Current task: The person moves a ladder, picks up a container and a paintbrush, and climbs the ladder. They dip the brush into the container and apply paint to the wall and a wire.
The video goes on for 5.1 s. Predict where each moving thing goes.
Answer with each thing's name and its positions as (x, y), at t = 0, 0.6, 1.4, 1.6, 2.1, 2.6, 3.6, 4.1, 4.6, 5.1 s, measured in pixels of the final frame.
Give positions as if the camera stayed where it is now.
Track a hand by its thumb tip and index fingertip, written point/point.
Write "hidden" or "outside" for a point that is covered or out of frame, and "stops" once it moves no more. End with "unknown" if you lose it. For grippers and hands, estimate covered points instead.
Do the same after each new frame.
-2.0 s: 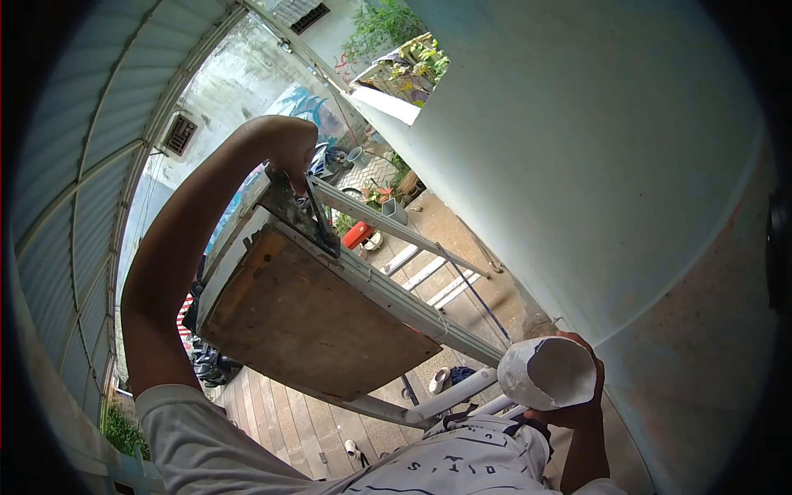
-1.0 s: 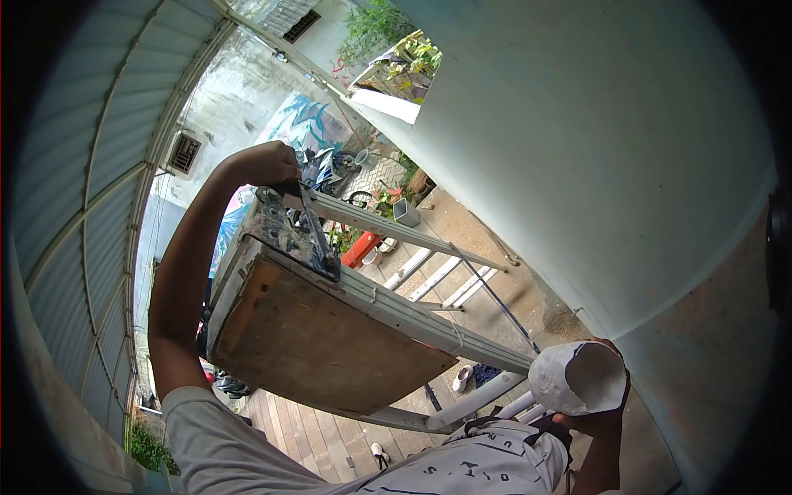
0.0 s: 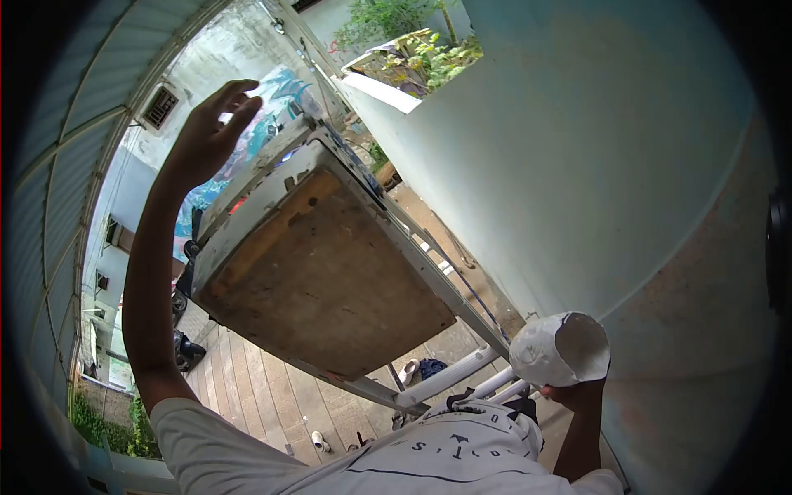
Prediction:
white cut plastic paint container: (559, 350) (572, 393) (577, 377) (575, 352) (582, 266) (594, 175) (622, 65) (650, 41) outside outside
paintbrush with orange-tipped wooden handle: hidden hidden hidden hidden (562, 319) (582, 227) (665, 191) (702, 132) (725, 74) hidden
left hand: (255, 100)/(257, 84) (247, 199)/(235, 153) (254, 209)/(241, 164) (254, 212)/(241, 170) (256, 218)/(238, 175) (264, 219)/(251, 176) (330, 101)/(308, 47) (650, 161)/(601, 5) outside outside
right hand: (536, 392)/(569, 323) (531, 430)/(590, 384) (537, 417)/(606, 362) (543, 393)/(601, 337) (559, 311)/(607, 259) (583, 212)/(626, 170) (580, 101)/(634, 53) (591, 64)/(656, 34) (668, 13)/(646, 2) unknown

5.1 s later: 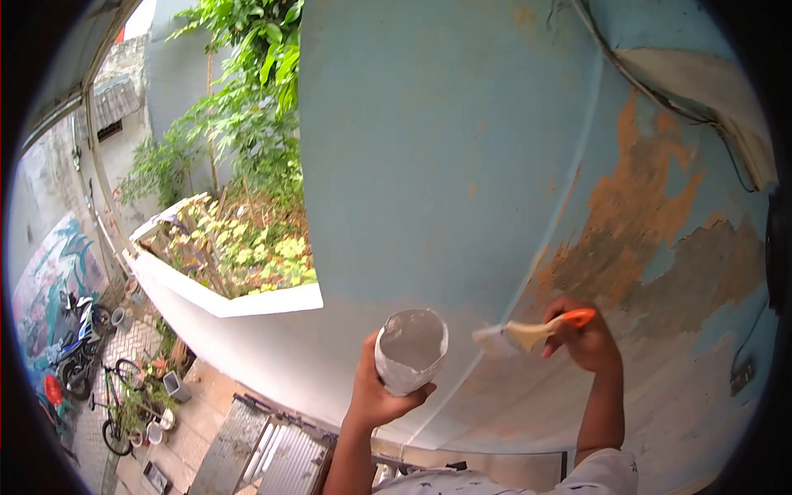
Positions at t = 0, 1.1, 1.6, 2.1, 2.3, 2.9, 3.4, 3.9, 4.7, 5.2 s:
white cut plastic paint container: (411, 350) (429, 372) (427, 372) (425, 362) (429, 362) (423, 360) (415, 359) (407, 354) (400, 346) (404, 344)
paintbrush with orange-tipped wooden handle: (530, 334) (441, 350) (439, 346) (462, 349) (471, 349) (461, 361) (456, 341) (444, 331) outside outside
left hand: (432, 386)/(393, 328) (445, 410)/(407, 340) (444, 403)/(408, 343) (448, 399)/(406, 339) (448, 398)/(408, 339) (447, 397)/(405, 338) (442, 395)/(394, 334) (435, 388)/(383, 330) (427, 380)/(373, 327) (428, 380)/(375, 328)
right hand: (556, 318)/(549, 325) (434, 364)/(461, 348) (437, 364)/(454, 349) (474, 369)/(488, 345) (475, 368)/(483, 345) (474, 381)/(483, 354) (478, 362)/(480, 334) (477, 344)/(478, 317) outside outside

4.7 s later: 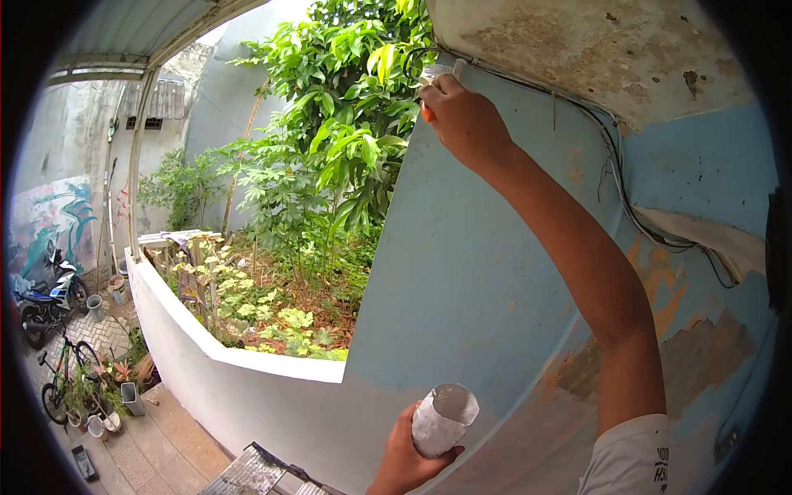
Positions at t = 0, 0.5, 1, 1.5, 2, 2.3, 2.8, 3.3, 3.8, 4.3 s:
paintbrush with orange-tipped wooden handle: (432, 89) (437, 80) (436, 77) (443, 58) (411, 154) (432, 102) (450, 65) (449, 134) (430, 285) (425, 179)
right hand: (436, 116)/(428, 100) (439, 100)/(436, 95) (431, 95)/(432, 90) (438, 65)/(444, 68) (417, 159)/(418, 153) (437, 114)/(437, 113) (447, 77)/(456, 76) (454, 133)/(455, 129) (442, 280)/(440, 277) (432, 195)/(428, 190)

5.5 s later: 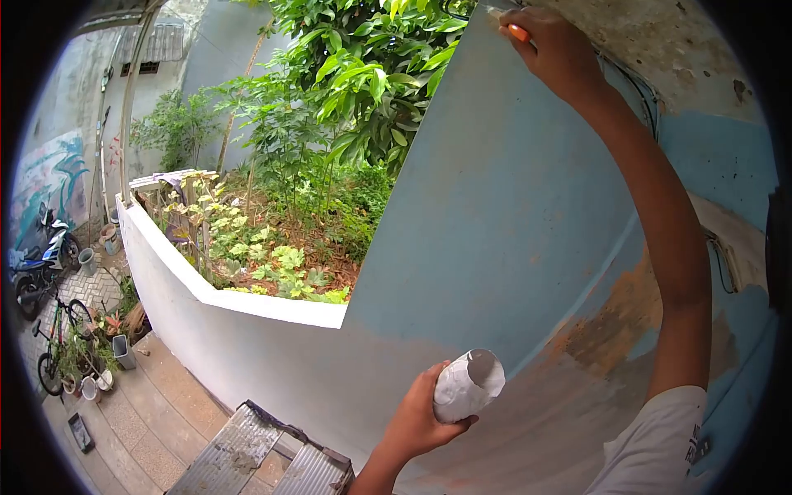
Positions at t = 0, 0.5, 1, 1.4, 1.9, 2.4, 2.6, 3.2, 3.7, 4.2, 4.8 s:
paintbrush with orange-tipped wooden handle: (506, 24) (450, 142) (403, 216) (497, 57) (464, 245) (547, 20) (514, 118) (570, 25) (502, 217) (539, 130) (578, 341)
right hand: (502, 39)/(503, 30) (459, 147)/(458, 139) (411, 222)/(413, 220) (490, 50)/(495, 45) (478, 248)/(476, 243) (545, 29)/(545, 20) (518, 135)/(516, 126) (571, 36)/(572, 31) (509, 214)/(509, 205) (541, 151)/(541, 143) (624, 332)/(613, 328)

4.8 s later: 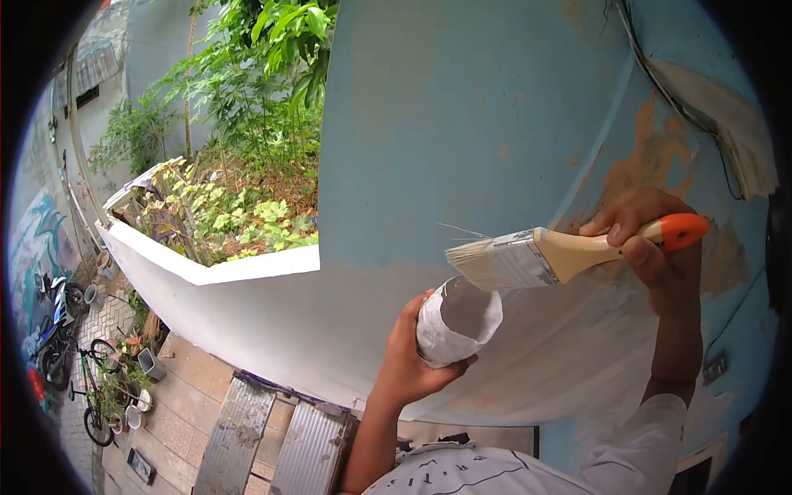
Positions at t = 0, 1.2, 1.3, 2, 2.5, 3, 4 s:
white cut plastic paint container: (458, 322) (453, 331) (452, 330) (444, 310) stops
paintbrush with orange-tipped wooden handle: (563, 254) (480, 292) (480, 289) (486, 286) (487, 281) outside outside
left hand: (473, 359)/(433, 292) (470, 364)/(429, 297) (470, 362)/(428, 296) (466, 346)/(424, 291) (464, 345)/(420, 290) stops
right hand: (628, 240)/(612, 233) (488, 305)/(492, 295) (491, 301)/(493, 292) (496, 309)/(496, 297) (503, 302)/(502, 284) outside outside

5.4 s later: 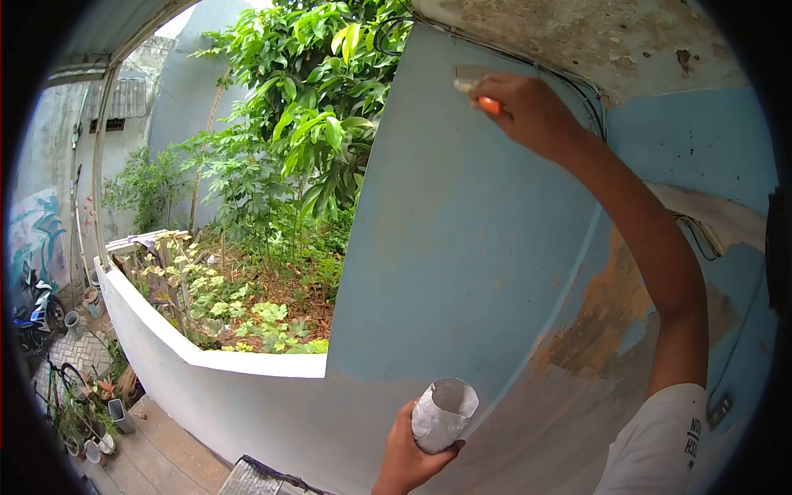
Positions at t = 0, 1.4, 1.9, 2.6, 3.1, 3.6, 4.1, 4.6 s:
white cut plastic paint container: (443, 415) (444, 415) (446, 416) (452, 420) (454, 419) (465, 431) (472, 445) (472, 448)
paintbrush with orange-tipped wooden handle: (475, 90) (499, 152) (513, 56) (562, 100) (512, 353) (581, 393) (552, 418) (525, 409)
left hand: (462, 442)/(421, 400) (461, 442)/(423, 401) (463, 444)/(425, 402) (470, 447)/(434, 404) (468, 448)/(433, 402) (475, 460)/(447, 410) (478, 474)/(455, 419) (483, 477)/(455, 420)
right hand: (476, 100)/(476, 95) (499, 176)/(501, 169) (516, 85)/(512, 75) (559, 125)/(558, 116) (526, 362)/(524, 353) (623, 390)/(613, 385) (563, 422)/(568, 411) (522, 419)/(527, 413)

